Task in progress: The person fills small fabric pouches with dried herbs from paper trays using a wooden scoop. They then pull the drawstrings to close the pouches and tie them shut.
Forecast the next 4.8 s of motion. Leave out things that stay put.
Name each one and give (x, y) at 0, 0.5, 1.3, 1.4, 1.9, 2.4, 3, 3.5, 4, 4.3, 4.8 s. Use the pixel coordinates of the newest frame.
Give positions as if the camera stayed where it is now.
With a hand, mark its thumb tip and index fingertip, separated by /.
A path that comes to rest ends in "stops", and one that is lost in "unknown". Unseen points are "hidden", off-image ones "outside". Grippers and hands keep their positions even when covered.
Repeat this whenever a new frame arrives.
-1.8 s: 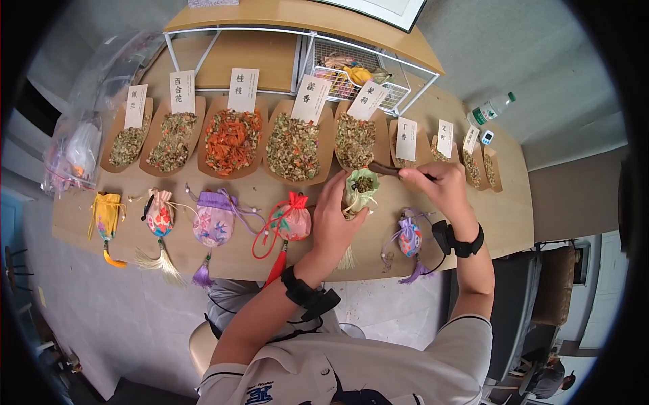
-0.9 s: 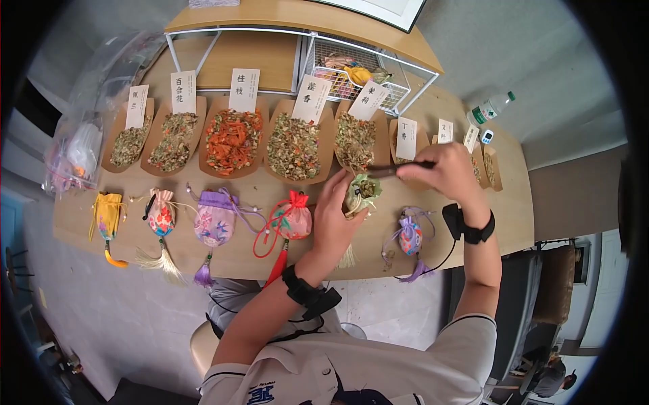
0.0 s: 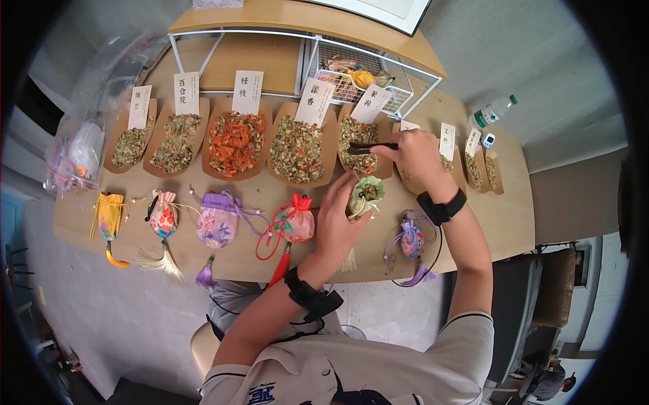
dark wooden tongs: (374, 148) (387, 162) (377, 155) (380, 153) (395, 184) (390, 188) (390, 145) (375, 162) (374, 165) (381, 156) (392, 185)
right hand: (373, 150)/(402, 149) (388, 155)/(410, 169) (376, 154)/(402, 165) (380, 151)/(403, 163) (400, 185)/(419, 189) (389, 195)/(419, 192) (390, 146)/(411, 145) (380, 160)/(400, 160) (377, 168)/(400, 167) (383, 157)/(406, 165) (397, 189)/(417, 184)

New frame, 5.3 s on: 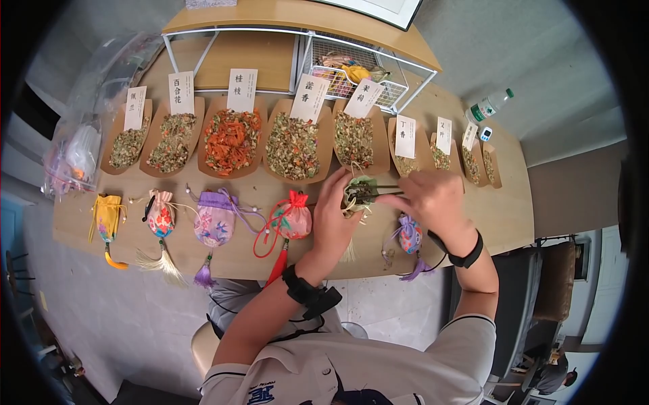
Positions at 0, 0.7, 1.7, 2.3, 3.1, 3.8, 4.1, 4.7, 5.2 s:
dark wooden tongs: (389, 190) (375, 160) (376, 153) (385, 180) (390, 159) (368, 156) (374, 151) (388, 183) (379, 138)
right hand: (385, 200)/(411, 192) (378, 155)/(403, 162) (379, 154)/(401, 162) (390, 181)/(411, 180) (391, 156)/(415, 160) (368, 155)/(392, 163) (377, 151)/(399, 164) (392, 184)/(414, 183) (381, 136)/(402, 139)

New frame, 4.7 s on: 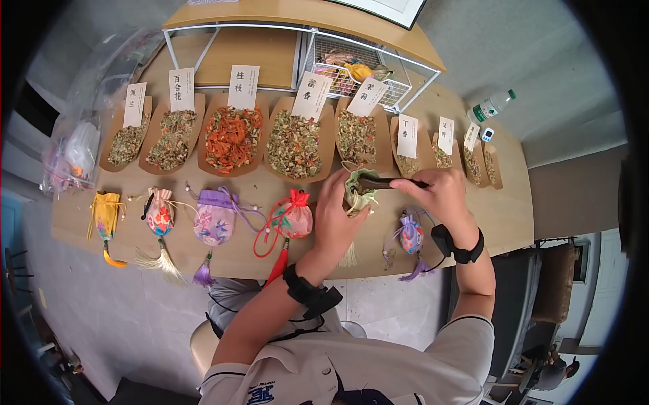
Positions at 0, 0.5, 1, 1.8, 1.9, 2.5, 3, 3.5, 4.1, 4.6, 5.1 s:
dark wooden tongs: (390, 183) (381, 137) (373, 156) (377, 153) (377, 156) (388, 182) (400, 169) (379, 158) (378, 155) (390, 184) (379, 146)
right hand: (395, 184)/(417, 183) (384, 135)/(404, 139) (376, 157)/(394, 155) (381, 154)/(403, 160) (381, 156)/(402, 161) (396, 186)/(423, 186) (405, 174)/(427, 169) (382, 155)/(406, 163) (378, 156)/(401, 163) (397, 185)/(416, 183) (383, 152)/(396, 145)

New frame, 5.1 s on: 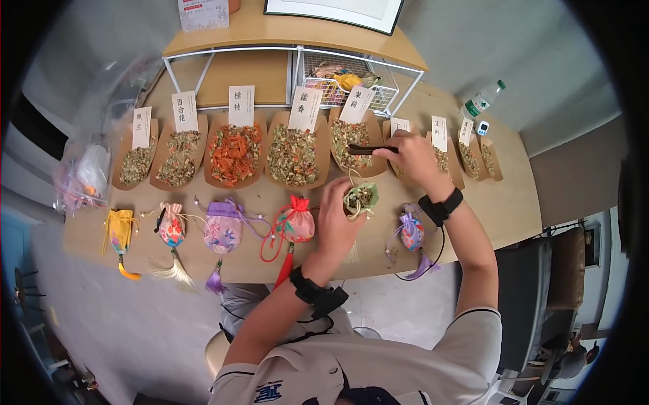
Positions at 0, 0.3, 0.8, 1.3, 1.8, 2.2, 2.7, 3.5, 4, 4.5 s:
light green drawstring pouch: (359, 200) (362, 200) (359, 211) (367, 227) (369, 230) (366, 241) (366, 246) (364, 260) (367, 243) (364, 238)
left hand: (365, 211)/(350, 182) (370, 212)/(354, 182) (365, 227)/(350, 195) (366, 262)/(354, 218) (337, 211)/(339, 211) (335, 216)/(334, 220) (345, 244)/(336, 251) (332, 244)/(325, 243) (350, 227)/(348, 210) (360, 269)/(366, 249)
right hand: (376, 155)/(388, 147) (376, 158)/(387, 143) (368, 236)/(375, 215) (377, 240)/(379, 234) (388, 238)/(387, 239) (399, 237)/(388, 242) (402, 235)/(392, 242) (408, 240)/(406, 247) (399, 208)/(401, 205) (410, 217)/(411, 207)

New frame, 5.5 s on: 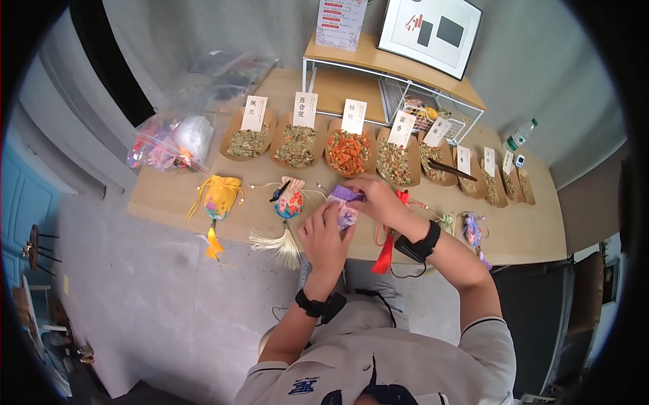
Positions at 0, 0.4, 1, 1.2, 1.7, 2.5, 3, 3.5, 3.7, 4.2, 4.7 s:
dark wooden tongs: (451, 170) (451, 170) (451, 170) (451, 170) (451, 170) (447, 168) (453, 158) (454, 227) (448, 231) (492, 192) (384, 144)
wide lavender floral pouch: (343, 206) (357, 194) (356, 207) (356, 202) (351, 197) (347, 193) stops
left hand: (352, 228)/(336, 203) (357, 230)/(329, 192) (365, 218)/(341, 185) (364, 213)/(340, 180) (362, 210)/(337, 175) (358, 201)/(337, 174) (358, 201)/(339, 175) (359, 201)/(341, 172) (358, 201)/(342, 172) (360, 200)/(339, 172) (354, 204)/(331, 177)
right hand: (350, 206)/(346, 188) (372, 194)/(371, 184) (362, 220)/(357, 207) (362, 219)/(358, 206) (355, 206)/(353, 195) (455, 174)/(457, 162) (459, 165)/(461, 158) (459, 231)/(457, 225) (452, 235)/(448, 229) (493, 201)/(489, 190) (391, 143)/(394, 142)

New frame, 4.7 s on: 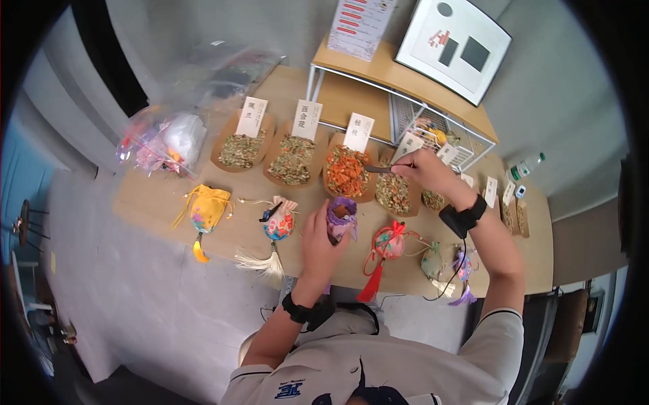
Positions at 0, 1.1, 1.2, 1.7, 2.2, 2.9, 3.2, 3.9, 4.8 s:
dark wooden tongs: (387, 169) (378, 165) (379, 169) (362, 197) (358, 211) (371, 178) (373, 158) (357, 155) (375, 154)
right hand: (395, 171)/(398, 170) (381, 169)/(389, 165) (383, 172)/(390, 168) (378, 202)/(388, 191) (367, 212)/(374, 202) (383, 186)/(392, 171) (376, 160)/(386, 154) (360, 159)/(373, 153) (379, 159)/(392, 152)

